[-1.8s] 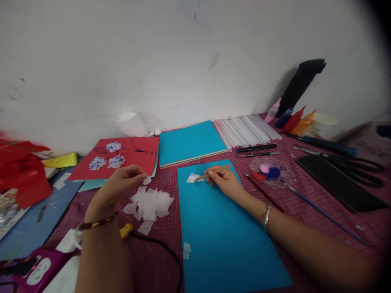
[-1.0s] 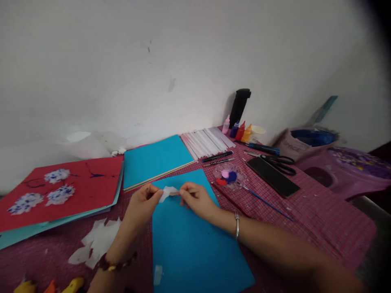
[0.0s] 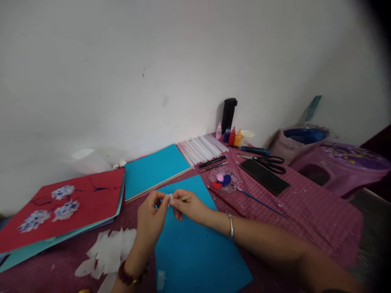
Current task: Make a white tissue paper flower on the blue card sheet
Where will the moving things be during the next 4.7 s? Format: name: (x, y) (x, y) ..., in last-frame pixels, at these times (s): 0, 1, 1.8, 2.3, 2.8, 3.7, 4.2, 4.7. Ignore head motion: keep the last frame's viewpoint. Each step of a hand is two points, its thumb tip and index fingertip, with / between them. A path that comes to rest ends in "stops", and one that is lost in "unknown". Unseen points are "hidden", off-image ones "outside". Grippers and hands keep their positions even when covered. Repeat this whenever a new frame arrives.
wooden craft stick: hidden hidden hidden (190, 186) (178, 195) (183, 185) (184, 189) (180, 197)
small white tissue piece: (170, 199) (165, 203) (165, 197) (147, 193) (155, 206) (169, 201) (170, 198) hidden
left hand: (170, 196)/(168, 202) (164, 198)/(157, 193) (171, 202)/(168, 192) (147, 193)/(145, 193) (155, 205)/(155, 206) (169, 203)/(165, 205) (170, 200)/(166, 203) (158, 194)/(155, 196)
right hand: (169, 201)/(173, 206) (163, 203)/(172, 203) (169, 194)/(177, 198) (191, 164)/(188, 179) (180, 191)/(182, 194) (181, 183)/(182, 185) (181, 187)/(182, 191) (177, 197)/(177, 202)

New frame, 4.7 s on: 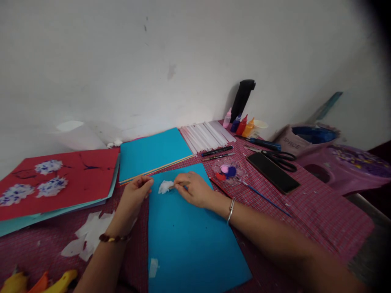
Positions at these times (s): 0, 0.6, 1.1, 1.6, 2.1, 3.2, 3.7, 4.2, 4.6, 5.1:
wooden craft stick: (180, 186) (192, 171) (192, 171) (195, 171) (187, 180) (182, 177) (183, 178) (187, 175) (183, 184) (180, 189)
small white tissue piece: hidden hidden (87, 223) (84, 222) (153, 190) (159, 194) (165, 188) (168, 187) (168, 187) hidden
left hand: (155, 180)/(152, 182) (74, 217)/(70, 221) (91, 215)/(89, 220) (82, 221)/(77, 226) (153, 184)/(149, 187) (161, 189)/(158, 194) (164, 184)/(163, 187) (166, 186)/(164, 189) (166, 185)/(165, 188) (161, 181)/(159, 178)
right hand: (176, 186)/(175, 190) (189, 166)/(190, 170) (189, 167)/(190, 172) (191, 166)/(191, 170) (184, 176)/(185, 179) (182, 174)/(182, 176) (182, 174)/(182, 176) (185, 173)/(185, 176) (179, 185)/(176, 190) (175, 191)/(173, 195)

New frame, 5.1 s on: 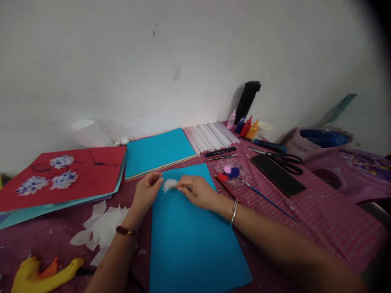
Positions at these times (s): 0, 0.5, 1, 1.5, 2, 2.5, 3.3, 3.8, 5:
wooden craft stick: (183, 186) (175, 191) (186, 184) (197, 172) (194, 173) (189, 178) (187, 173) (189, 179) (192, 176)
small white tissue piece: hidden hidden hidden (100, 209) (97, 209) (156, 182) (172, 189) (173, 185) hidden
left hand: (164, 179)/(163, 176) (140, 174)/(139, 175) (130, 178)/(129, 179) (99, 198)/(94, 205) (101, 208)/(90, 216) (154, 178)/(151, 180) (172, 184)/(170, 185) (171, 181)/(169, 183) (166, 178)/(164, 180)
right hand: (178, 189)/(176, 192) (180, 200)/(179, 202) (183, 186)/(180, 188) (196, 166)/(193, 172) (194, 167)/(193, 174) (185, 175)/(186, 179) (187, 170)/(186, 173) (186, 179)/(183, 185) (191, 171)/(190, 176)

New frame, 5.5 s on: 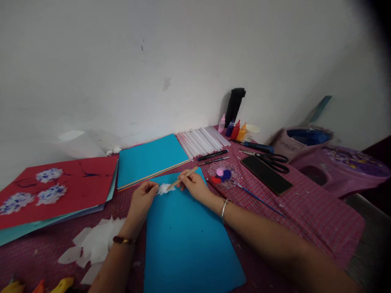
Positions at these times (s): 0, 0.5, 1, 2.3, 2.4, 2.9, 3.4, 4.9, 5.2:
small white tissue piece: (92, 273) (92, 273) (93, 275) (72, 260) (118, 229) (175, 191) (161, 209) (171, 192) (168, 188)
left hand: (159, 186)/(157, 188) (95, 223)/(93, 226) (90, 284)/(90, 284) (72, 269)/(67, 267) (122, 238)/(116, 238) (170, 195)/(166, 196) (161, 203)/(156, 208) (168, 193)/(166, 186) (164, 188)/(160, 182)

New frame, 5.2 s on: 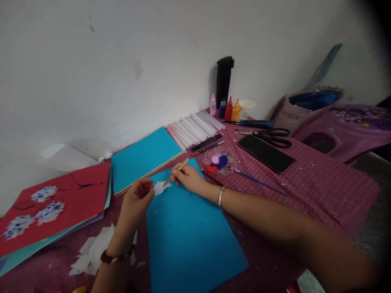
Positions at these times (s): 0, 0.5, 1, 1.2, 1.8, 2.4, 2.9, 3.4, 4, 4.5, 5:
small white tissue piece: (159, 189) (168, 188) (165, 187) (165, 186) (163, 187) hidden hidden hidden hidden hidden hidden
left hand: (157, 189)/(152, 183) (164, 186)/(161, 175) (161, 185)/(160, 176) (161, 186)/(159, 176) (158, 181)/(155, 178) (127, 185)/(126, 183) (113, 244)/(120, 237) (98, 250)/(97, 256) (112, 248)/(121, 244) (118, 244)/(123, 247) (119, 246)/(133, 234)

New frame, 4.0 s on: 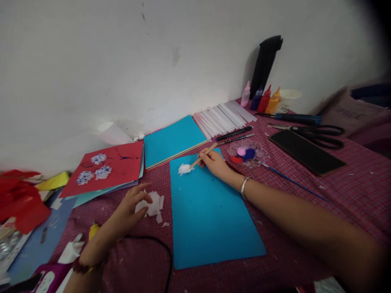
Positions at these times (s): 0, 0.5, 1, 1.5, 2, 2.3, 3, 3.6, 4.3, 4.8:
wooden craft stick: (203, 155) (204, 155) (204, 155) (203, 156) (203, 156) (202, 155) (204, 154) (204, 158) (206, 156) (201, 165)
small white tissue piece: hidden hidden hidden hidden (161, 207) (176, 186) (192, 172) (192, 171) (191, 170) hidden
left hand: (145, 206)/(152, 205) (149, 205)/(153, 208) (150, 206)/(160, 201) (152, 198)/(152, 202) (162, 199)/(159, 203) (178, 181)/(178, 180) (191, 168)/(188, 168) (189, 164)/(187, 167) (182, 163)/(182, 167) (160, 172)/(158, 172)
right hand: (199, 154)/(200, 158) (200, 154)/(200, 158) (200, 154)/(200, 158) (200, 154)/(199, 158) (199, 154)/(199, 158) (199, 153)/(199, 157) (203, 151)/(201, 154) (201, 156)/(200, 160) (204, 154)/(202, 157) (198, 164)/(198, 170)

